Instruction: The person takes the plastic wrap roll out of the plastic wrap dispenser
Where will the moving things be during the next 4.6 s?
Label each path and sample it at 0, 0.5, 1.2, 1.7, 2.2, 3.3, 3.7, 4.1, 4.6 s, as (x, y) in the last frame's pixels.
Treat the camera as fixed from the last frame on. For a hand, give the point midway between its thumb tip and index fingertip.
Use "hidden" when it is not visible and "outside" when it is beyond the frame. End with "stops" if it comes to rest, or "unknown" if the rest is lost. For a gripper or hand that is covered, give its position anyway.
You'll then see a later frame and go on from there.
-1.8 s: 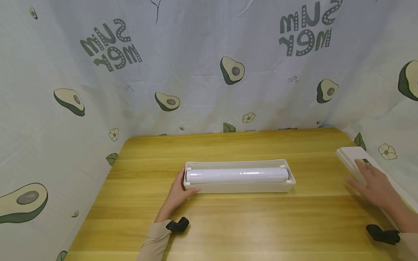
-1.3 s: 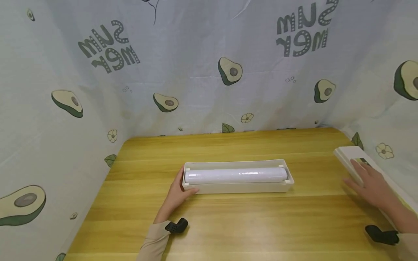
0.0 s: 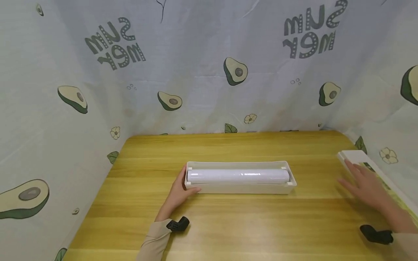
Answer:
right hand: (352, 168) (351, 169) (345, 167) (339, 166) (334, 166) (322, 163) (316, 162) (313, 162) (307, 162)

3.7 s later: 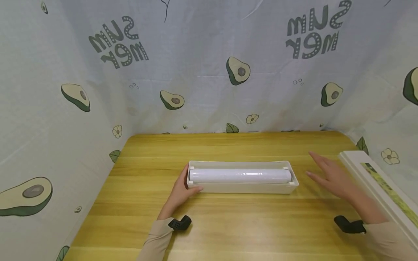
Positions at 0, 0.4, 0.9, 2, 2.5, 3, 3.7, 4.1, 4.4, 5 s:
right hand: (318, 162) (315, 162) (309, 162) (294, 164) (285, 168) (274, 171) (264, 174) (263, 175) (263, 175) (267, 176)

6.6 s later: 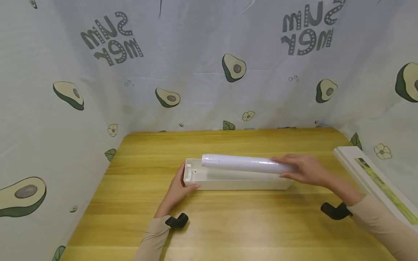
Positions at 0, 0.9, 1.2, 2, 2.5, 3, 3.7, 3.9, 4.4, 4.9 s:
white plastic wrap roll: (252, 164) (264, 165) (270, 166) (286, 165) (296, 165) (304, 165) (311, 165) (315, 166) (323, 167) (327, 169)
right hand: (285, 169) (298, 173) (306, 175) (324, 179) (333, 181) (340, 182) (346, 182) (351, 184) (360, 185) (364, 188)

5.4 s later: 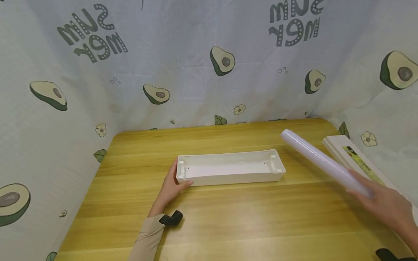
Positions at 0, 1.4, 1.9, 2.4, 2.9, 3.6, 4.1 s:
white plastic wrap roll: (325, 162) (338, 162) (337, 162) (335, 164) stops
right hand: (360, 179) (370, 182) (372, 181) (372, 183) (369, 189) (371, 184) (352, 172)

